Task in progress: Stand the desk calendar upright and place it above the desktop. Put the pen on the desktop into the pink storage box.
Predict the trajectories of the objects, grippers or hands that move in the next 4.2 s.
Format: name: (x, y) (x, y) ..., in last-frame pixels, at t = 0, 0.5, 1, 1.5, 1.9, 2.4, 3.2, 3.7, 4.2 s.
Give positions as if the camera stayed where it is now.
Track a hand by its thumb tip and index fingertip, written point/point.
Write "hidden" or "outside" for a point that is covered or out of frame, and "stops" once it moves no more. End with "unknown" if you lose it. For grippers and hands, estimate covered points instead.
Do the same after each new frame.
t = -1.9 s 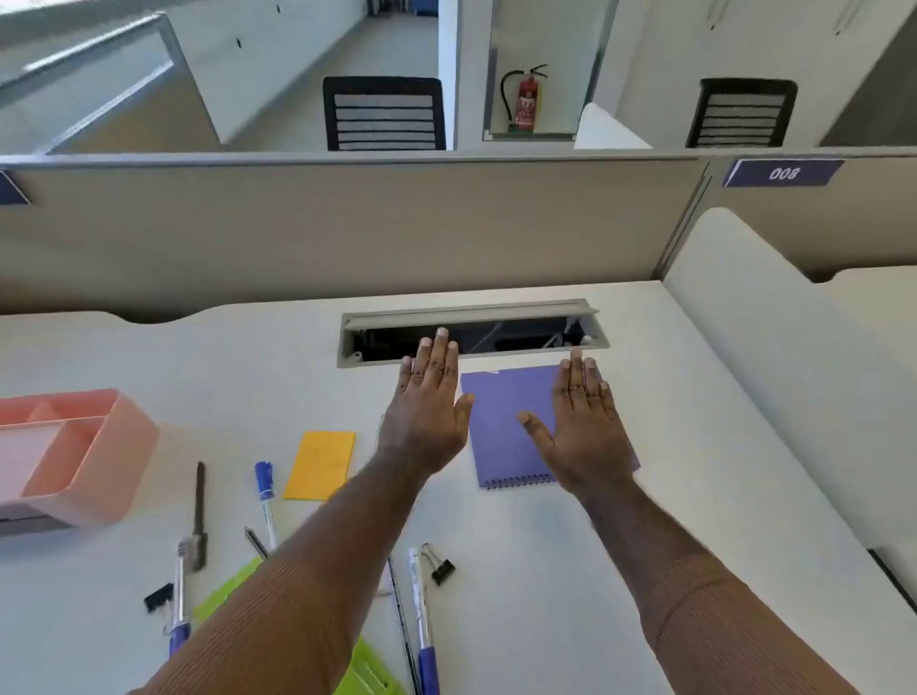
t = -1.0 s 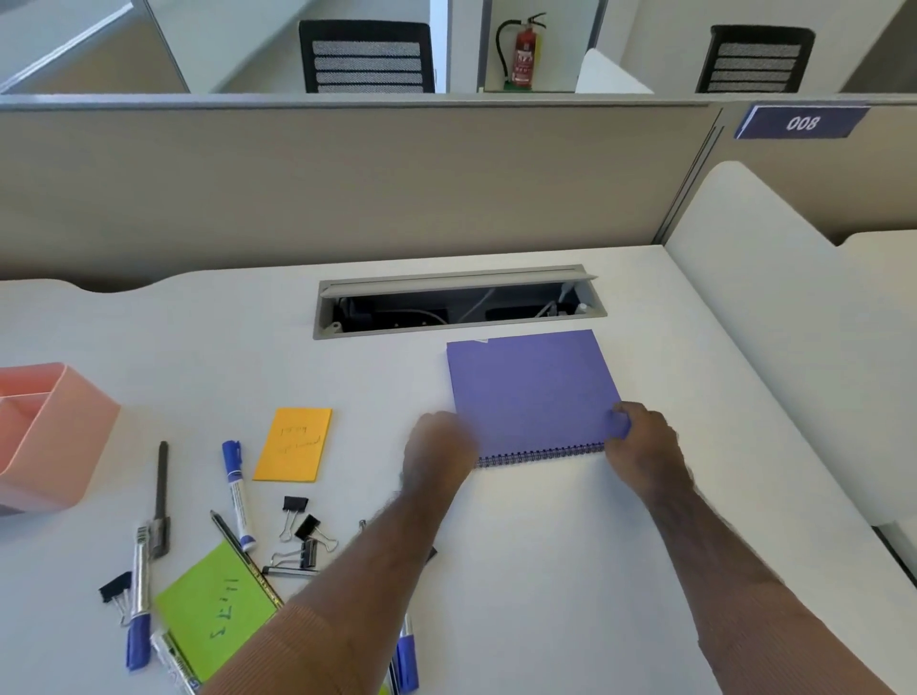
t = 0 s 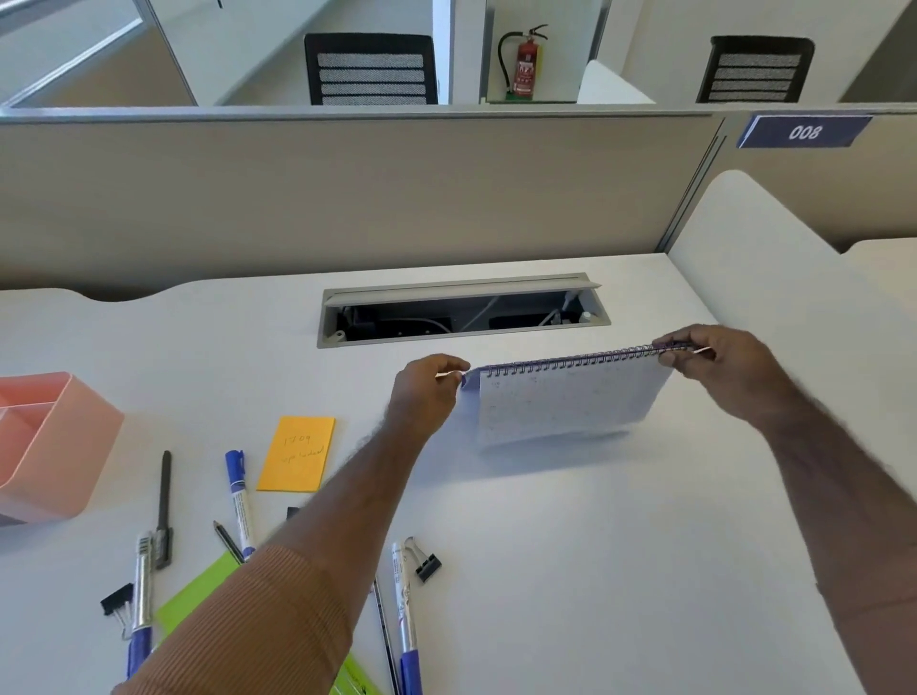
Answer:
purple spiral desk calendar: (565, 397) (564, 349) (567, 349) (569, 368) stops
blue-capped white marker: (404, 623) (404, 623) (404, 623) (404, 623) (404, 623) (404, 623) (404, 623) (404, 623) (248, 567)
left hand: (453, 371)/(465, 368) (468, 356)/(477, 352) (472, 342)/(478, 352) (475, 346)/(479, 347) (463, 350)/(474, 353) (413, 399)/(401, 365) (184, 618)/(151, 539) (149, 617)/(142, 540) (155, 618)/(186, 591)
right hand: (662, 357)/(657, 350) (654, 306)/(661, 316) (635, 378)/(633, 374) (638, 409)/(635, 401) (644, 414)/(655, 401) (643, 461)/(699, 423) (406, 631)/(460, 564) (400, 614)/(423, 590) (241, 567)/(241, 561)

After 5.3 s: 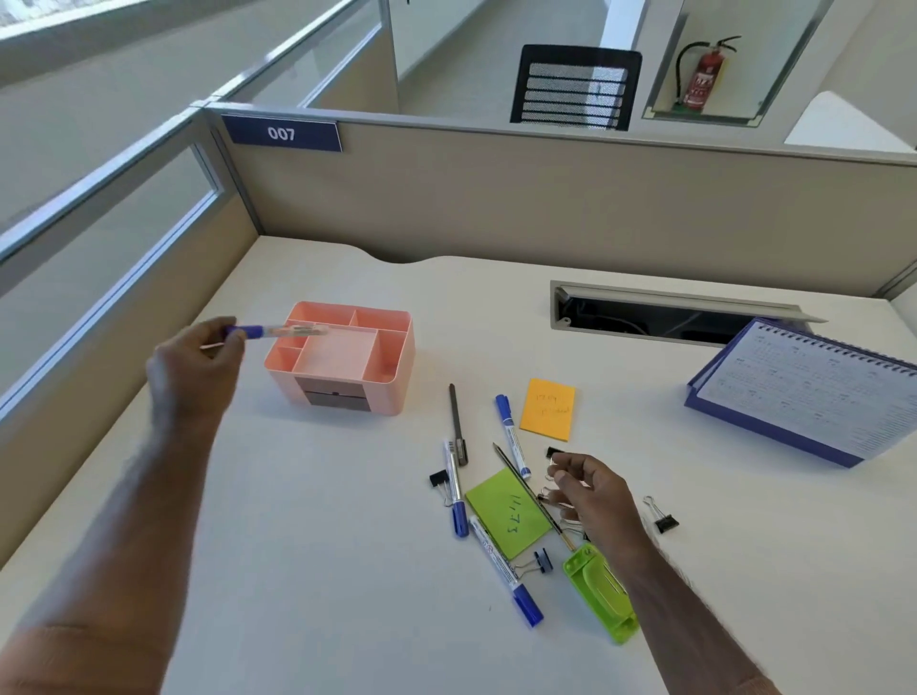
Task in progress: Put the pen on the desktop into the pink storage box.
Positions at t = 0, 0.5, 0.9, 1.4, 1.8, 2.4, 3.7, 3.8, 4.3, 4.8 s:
blue-capped white marker: (512, 436) (512, 436) (514, 425) (472, 400) (440, 387) (268, 312) (274, 332) (274, 332) (274, 332) hidden
blue-capped white marker: (506, 570) (506, 570) (506, 570) (506, 570) (506, 570) (506, 570) (537, 458) (530, 441) (382, 365) (278, 322)
left hand: (238, 333)/(234, 324) (271, 328)/(267, 319) (281, 334)/(269, 314) (437, 386)/(446, 386) (406, 366)/(410, 359) (251, 296)/(245, 289) (432, 424)/(438, 411) (459, 443)/(463, 431) (336, 360)/(337, 342) (253, 307)/(257, 295)
right hand: (560, 474)/(553, 461) (516, 457)/(523, 438) (529, 452)/(530, 442) (505, 429)/(495, 415) (508, 427)/(501, 409) (535, 502)/(523, 493) (512, 467)/(509, 460) (499, 445)/(499, 433) (534, 465)/(531, 438) (516, 482)/(506, 466)

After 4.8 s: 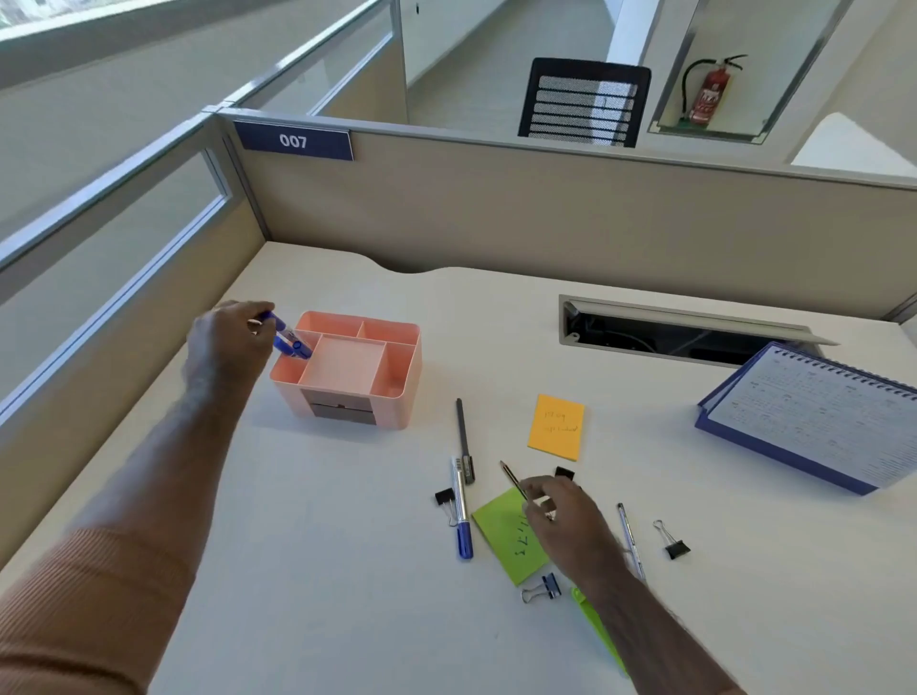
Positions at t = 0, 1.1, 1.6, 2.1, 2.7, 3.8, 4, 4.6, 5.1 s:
blue-capped white marker: (461, 509) (481, 458) (498, 447) (277, 312) (305, 341) hidden hidden hidden hidden
dark and gold pencil: (516, 483) (516, 483) (516, 483) (516, 483) (521, 486) (458, 449) (451, 449) (251, 363) (287, 378)
left hand: (262, 319)/(266, 306) (377, 417)/(384, 397) (435, 454)/(442, 443) (244, 301)/(237, 292) (297, 321)/(292, 330) (433, 431)/(437, 429) (416, 438)/(425, 435) (226, 352)/(226, 345) (277, 362)/(271, 357)
right hand: (526, 505)/(516, 488) (481, 495)/(479, 481) (460, 459)/(461, 446) (531, 475)/(526, 465) (532, 503)/(535, 490) (483, 463)/(478, 461) (482, 459)/(479, 454) (620, 470)/(612, 450) (653, 556)/(648, 562)

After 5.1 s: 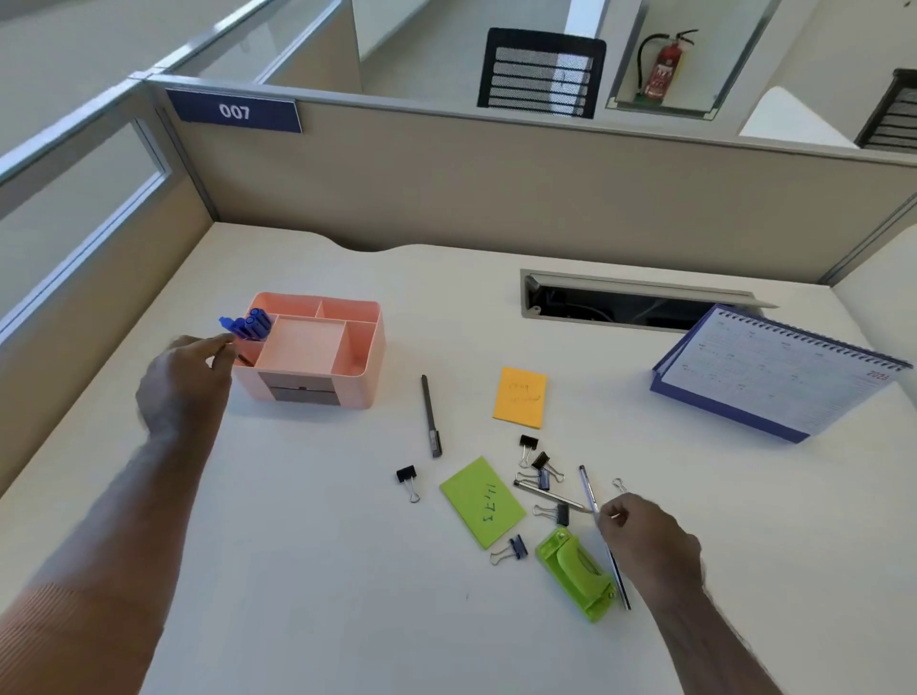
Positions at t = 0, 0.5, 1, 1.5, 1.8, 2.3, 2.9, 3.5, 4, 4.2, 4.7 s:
black and silver striped pencil: (605, 536) (604, 515) (563, 427) (516, 417) (297, 329) (182, 358) (235, 351) hidden hidden hidden hidden
silver metal pen: (553, 496) (553, 496) (553, 496) (553, 496) (553, 496) (553, 496) (530, 487) (538, 430) (483, 410) (415, 384) (203, 346)
left hand: (229, 344)/(223, 339) (254, 353)/(227, 337) (451, 460)/(459, 438) (435, 443)/(442, 444) (196, 364)/(208, 355) (114, 355)/(114, 356) (226, 336)/(223, 334) (290, 360)/(297, 349) (443, 432)/(453, 424) (370, 396)/(379, 385) (171, 340)/(169, 338)
right hand: (611, 510)/(607, 516) (611, 533)/(615, 544) (542, 453)/(538, 439) (502, 442)/(500, 426) (563, 449)/(560, 434) (587, 451)/(582, 438) (553, 520)/(558, 514) (548, 440)/(545, 423) (495, 428)/(495, 409) (510, 431)/(515, 411) (614, 448)/(606, 432)

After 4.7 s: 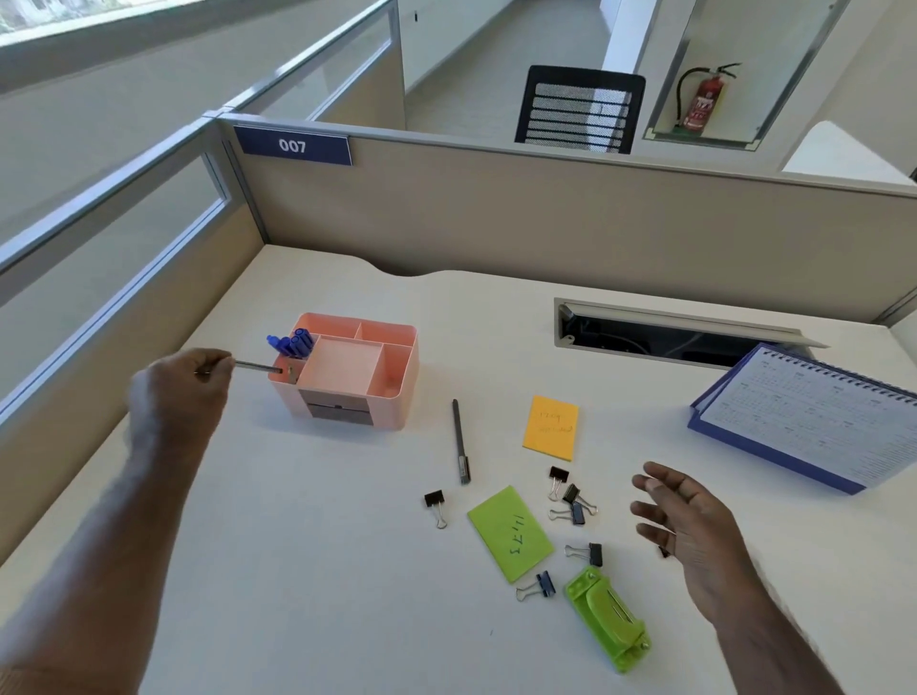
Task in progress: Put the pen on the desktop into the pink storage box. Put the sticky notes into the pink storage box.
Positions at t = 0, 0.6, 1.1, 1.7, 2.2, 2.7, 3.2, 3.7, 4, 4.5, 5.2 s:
silver metal pen: (254, 365) (288, 379) hidden hidden hidden hidden hidden hidden hidden hidden hidden
dark gray capped pen: (460, 440) (460, 440) (460, 440) (463, 422) (466, 392) (295, 297) (317, 328) (330, 329) (339, 330) (355, 331) (355, 331)
green sticky note pad: (510, 533) (510, 533) (510, 533) (510, 533) (510, 533) (510, 533) (510, 533) (502, 521) (504, 520) (488, 446) (391, 329)
left hand: (224, 357)/(223, 356) (272, 373)/(270, 378) (288, 388)/(285, 377) (282, 403)/(268, 388) (403, 409)/(410, 400) (267, 284)/(261, 275) (303, 314)/(304, 322) (314, 308)/(309, 297) (357, 335)/(364, 322) (447, 434)/(459, 430) (366, 319)/(372, 317)
right hand: (650, 488)/(642, 471) (674, 515)/(666, 502) (529, 498)/(521, 485) (469, 453)/(470, 441) (420, 411)/(426, 402) (519, 425)/(516, 413) (533, 523)/(537, 496) (493, 559)/(537, 499) (509, 520)/(518, 509) (503, 448)/(504, 439) (582, 469)/(577, 456)

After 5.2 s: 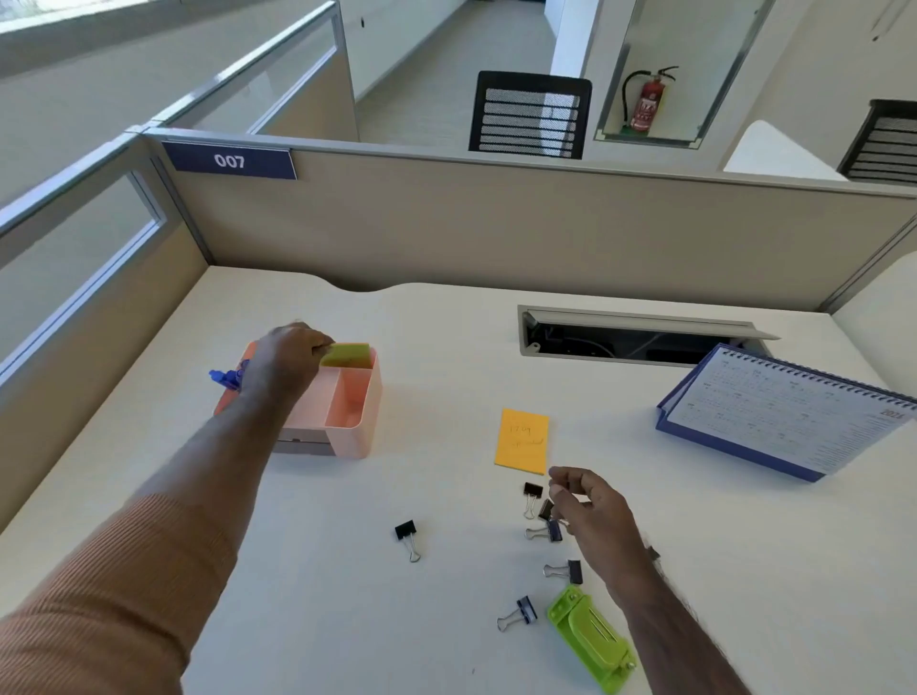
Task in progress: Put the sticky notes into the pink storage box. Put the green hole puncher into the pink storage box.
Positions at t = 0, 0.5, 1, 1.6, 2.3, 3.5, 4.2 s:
orange sticky note pad: (523, 440) (521, 433) (515, 429) (475, 424) (378, 350) (359, 358) (351, 362)
left hand: (320, 345)/(326, 342) (332, 353)/(338, 346) (335, 350)/(341, 326) (450, 409)/(450, 367) (356, 343)/(355, 335) (330, 361)/(353, 346) (395, 428)/(404, 387)
right hand: (556, 488)/(549, 475) (513, 457)/(545, 441) (512, 454)/(541, 445) (487, 435)/(494, 405) (530, 433)/(533, 416) (602, 483)/(594, 469) (673, 533)/(669, 510)

